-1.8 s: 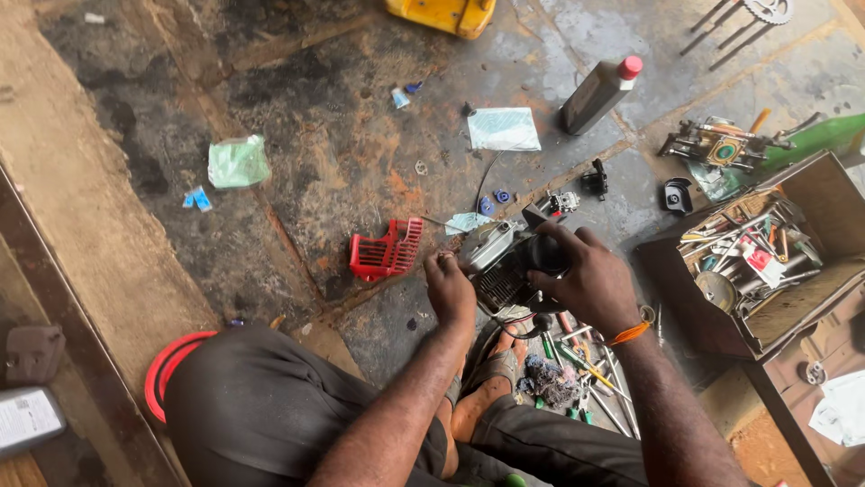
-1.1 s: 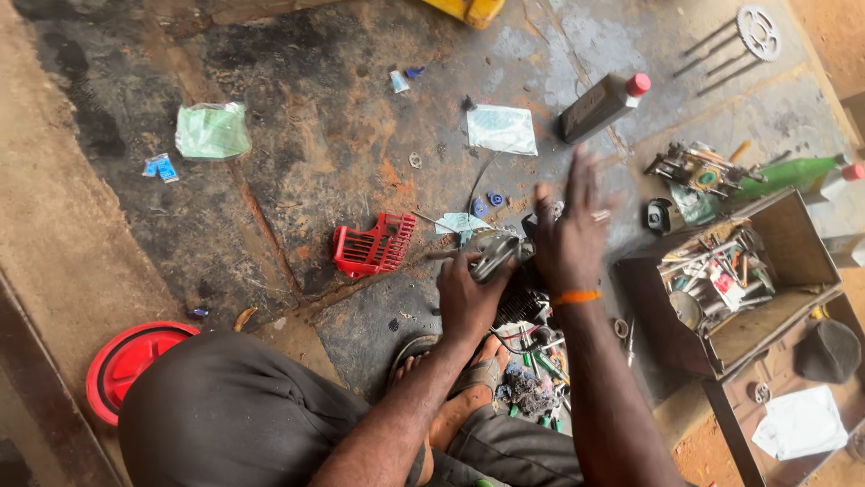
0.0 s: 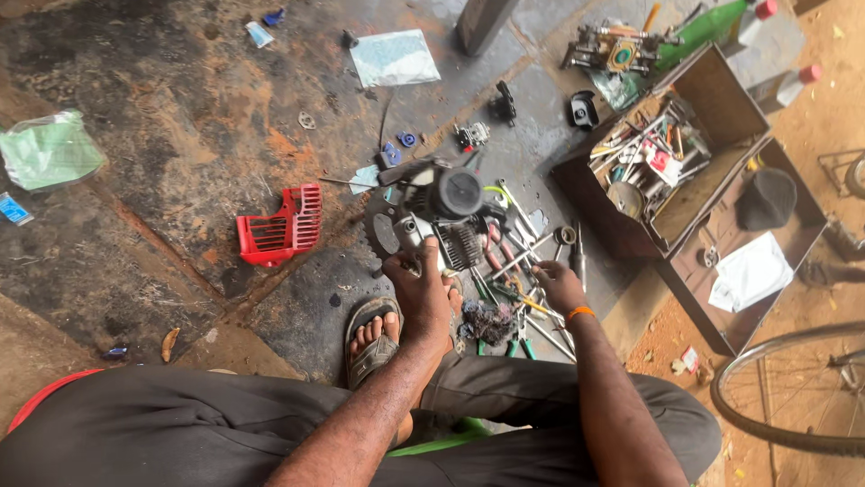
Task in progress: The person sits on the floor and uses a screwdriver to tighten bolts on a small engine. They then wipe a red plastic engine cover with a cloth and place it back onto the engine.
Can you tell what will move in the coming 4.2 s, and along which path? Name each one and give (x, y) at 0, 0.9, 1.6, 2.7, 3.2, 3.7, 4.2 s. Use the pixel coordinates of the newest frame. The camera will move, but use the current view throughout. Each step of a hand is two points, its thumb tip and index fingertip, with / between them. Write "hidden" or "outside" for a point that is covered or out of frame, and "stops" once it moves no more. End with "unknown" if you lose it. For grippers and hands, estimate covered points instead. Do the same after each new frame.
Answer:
pink-handled pliers: (500, 257) (489, 241) (506, 236) (530, 245) (508, 252) (511, 277) (488, 275)
left hand: (430, 244)/(417, 256) (433, 235)/(445, 162) (424, 239)/(428, 166) (433, 244)/(430, 171) (430, 238)/(430, 167) (420, 237)/(424, 172) (423, 238)/(423, 167)
right hand: (526, 263)/(533, 258) (480, 259)/(491, 232) (515, 250)/(504, 244) (515, 277)/(523, 261) (499, 295)/(507, 270) (500, 310)/(513, 286) (493, 315)/(504, 292)

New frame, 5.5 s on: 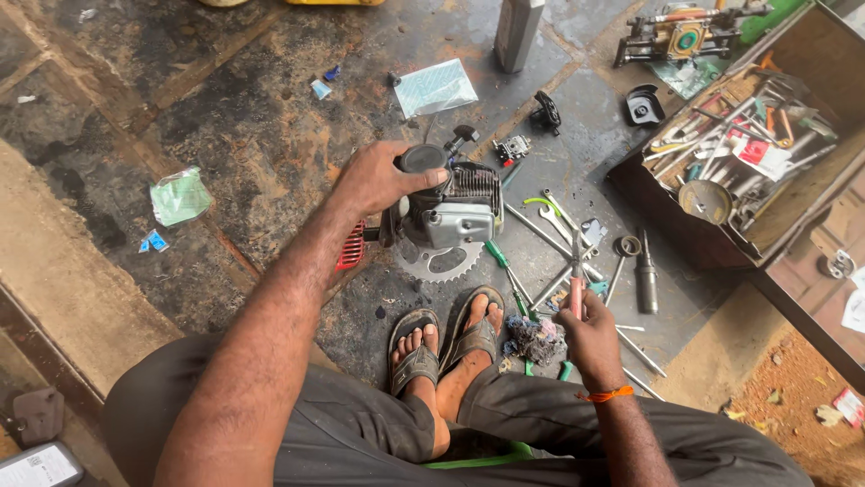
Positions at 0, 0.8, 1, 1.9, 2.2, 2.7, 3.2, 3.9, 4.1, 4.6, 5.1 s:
pink-handled pliers: (577, 277) (546, 275) (542, 277) (501, 254) (473, 233) (494, 241) (538, 236) (482, 233) (594, 219) (614, 220) (496, 260)
left hand: (443, 181)/(427, 163) (430, 155)/(419, 152) (429, 152)/(418, 150) (454, 186)/(406, 180) (436, 174)/(410, 177) (440, 185)/(420, 186) (442, 190)/(423, 197) (442, 185)/(422, 194) stops
right hand: (560, 316)/(564, 311) (552, 317)/(554, 309) (549, 318)/(552, 310) (486, 272)/(496, 241) (468, 251)/(474, 244) (476, 274)/(480, 258) (500, 281)/(508, 253) (487, 263)/(490, 244) (529, 269)/(542, 249) (530, 273)/(554, 253) (479, 266)/(495, 246)

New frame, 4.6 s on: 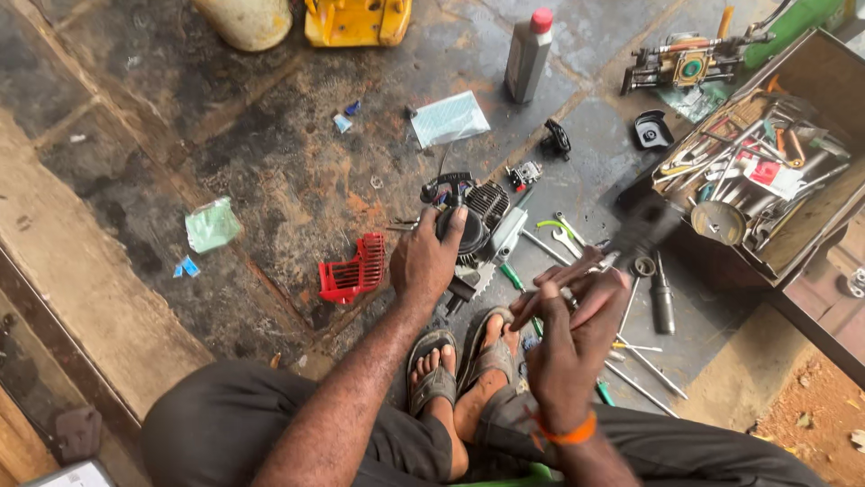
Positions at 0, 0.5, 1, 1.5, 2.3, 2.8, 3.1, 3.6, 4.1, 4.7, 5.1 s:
small engine: (476, 226) (475, 224) (469, 226) (476, 231) (442, 214) (543, 308) (553, 307) (471, 242) (460, 249) stops
pink-handled pliers: (601, 268) (506, 286) (513, 279) (605, 308) (596, 307) stops
dirty crumpled rag: (559, 361) (559, 361) (559, 361) (559, 361) (559, 361) (559, 361) (559, 361) (559, 361) (539, 355) (540, 355) (552, 365)
spark plug: hidden hidden hidden hidden hidden hidden hidden hidden hidden (562, 341) (581, 340)
left hand: (464, 216)/(440, 221) (461, 212)/(439, 217) (460, 212)/(438, 214) (477, 224)/(435, 198) (402, 194)/(405, 211) (523, 274)/(497, 282) (539, 275)/(501, 277) (488, 249)/(446, 208) (462, 270)/(445, 205) (521, 313)/(536, 343) (545, 347)/(539, 355)
right hand: (542, 296)/(565, 277) (494, 289)/(509, 270) (498, 291)/(501, 272) (595, 327)/(609, 319) (564, 301)/(572, 303) (612, 304)/(557, 281) (613, 318)/(564, 291) (540, 304)/(528, 288) (544, 360)/(558, 342) (547, 351)/(548, 317) (564, 343)/(562, 330)

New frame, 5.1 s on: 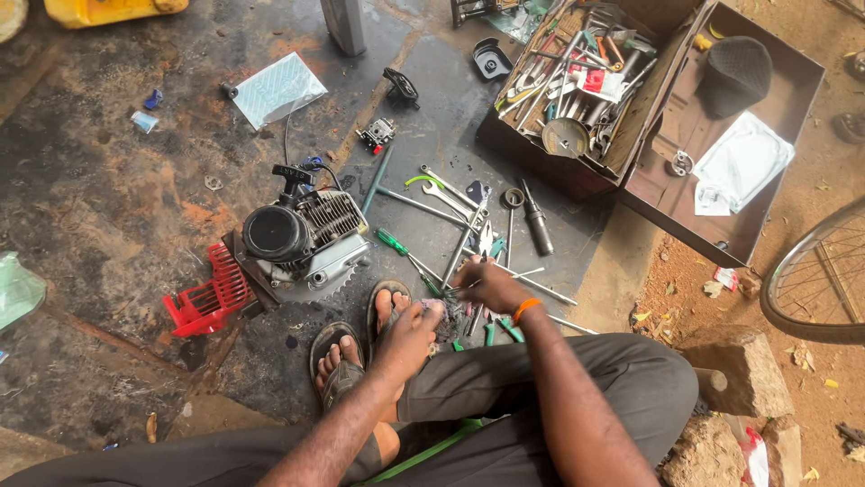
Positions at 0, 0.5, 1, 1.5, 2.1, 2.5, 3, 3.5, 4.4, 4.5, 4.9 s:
small engine: (300, 237) (300, 237) (300, 237) (313, 225) (299, 238) (298, 239) (291, 240) (296, 235) (295, 229) stops
dark green screwdriver with yellow shaft: (487, 289) (487, 289) (438, 283) (309, 351) outside outside outside outside (20, 289) (32, 287) (83, 270)
spark plug: (470, 285) (495, 272) (517, 262) stops
left hand: (436, 306)/(437, 314) (127, 411)/(39, 361) (276, 287)/(209, 213) (340, 245)/(294, 201) (340, 269)/(352, 235) (346, 266)/(347, 251) (340, 278)/(336, 204) (333, 275)/(335, 216) (348, 271)/(328, 208) stops
right hand: (457, 294)/(454, 282) (490, 258)/(492, 250) (452, 279)/(439, 271) (468, 239)/(471, 222) (346, 232)/(343, 196) (327, 234)/(306, 186) (293, 205)/(304, 220) (290, 222)/(319, 280) (322, 191)/(324, 243) (324, 189)/(325, 244) (325, 200)/(342, 257)

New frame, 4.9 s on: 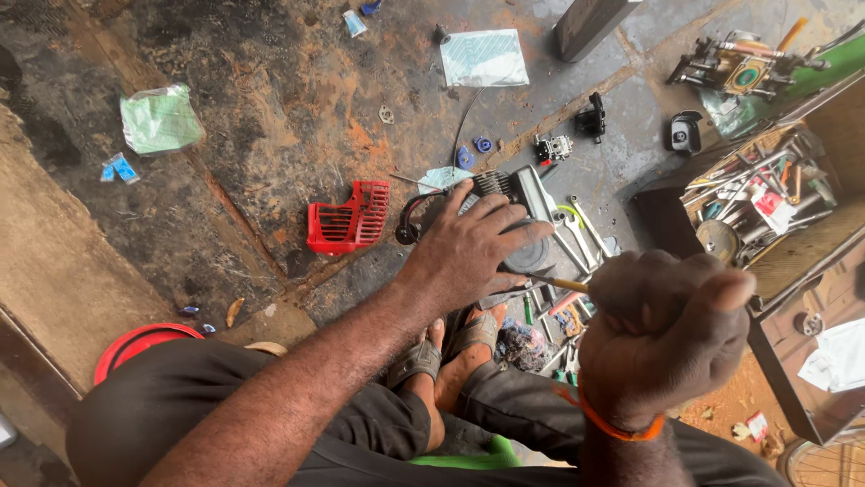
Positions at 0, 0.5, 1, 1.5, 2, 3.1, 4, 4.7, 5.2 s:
small engine: (500, 225) (500, 225) (495, 226) (492, 229) (500, 227) (491, 245) (496, 227) (496, 233) (499, 243)
dark green screwdriver with yellow shaft: (578, 287) (558, 293) (595, 271) (626, 289) (588, 277) (543, 232) (518, 233) (527, 254) (530, 244)
left hand: (524, 291)/(545, 226) (515, 287)/(551, 220) (575, 287)/(576, 268) (587, 296)/(600, 269) (563, 285)/(571, 253) (537, 245)/(532, 215) (531, 288)/(511, 214) (523, 284)/(521, 198) (525, 239)/(535, 219)
right hand: (732, 297)/(662, 333) (611, 277)/(594, 278) (615, 260)/(671, 278) (597, 312)/(644, 285) (594, 271)/(656, 281) (549, 224)/(580, 207) (655, 182)/(597, 247) (581, 146)/(594, 216) (531, 261)/(536, 224)

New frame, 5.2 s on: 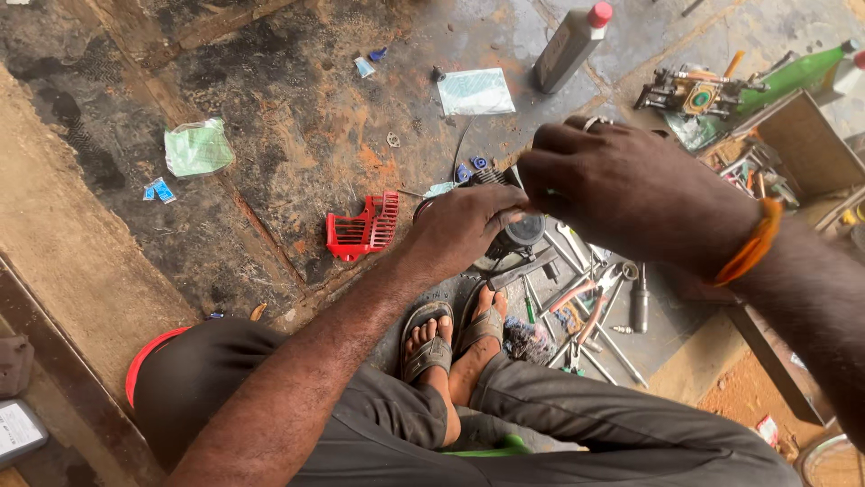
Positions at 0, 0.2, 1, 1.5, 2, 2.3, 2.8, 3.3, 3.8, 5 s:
small engine: (503, 219) (501, 221) (500, 224) (504, 217) (509, 219) (503, 216) (494, 219) (508, 231) (500, 231) (476, 204)
dark green screwdriver with yellow shaft: (530, 206) (529, 202) (528, 189) (545, 193) (575, 185) (682, 232) (552, 233) (550, 261) (535, 257) (538, 219)
left hand: (525, 213)/(532, 199) (529, 216)/(535, 196) (530, 219)/(532, 185) (530, 215)/(528, 194) (542, 241)/(525, 186) (515, 262)/(528, 195) (484, 258)/(519, 210) (498, 254)/(492, 187) (491, 251)/(485, 186) (478, 195)/(473, 151)
right hand: (532, 217)/(533, 190) (490, 196)/(517, 154) (518, 199)/(521, 158) (526, 204)/(511, 179) (583, 203)/(597, 165) (706, 152)/(702, 159) (529, 232)/(536, 213) (521, 260)/(537, 221) (503, 258)/(519, 241) (495, 239)/(524, 191)

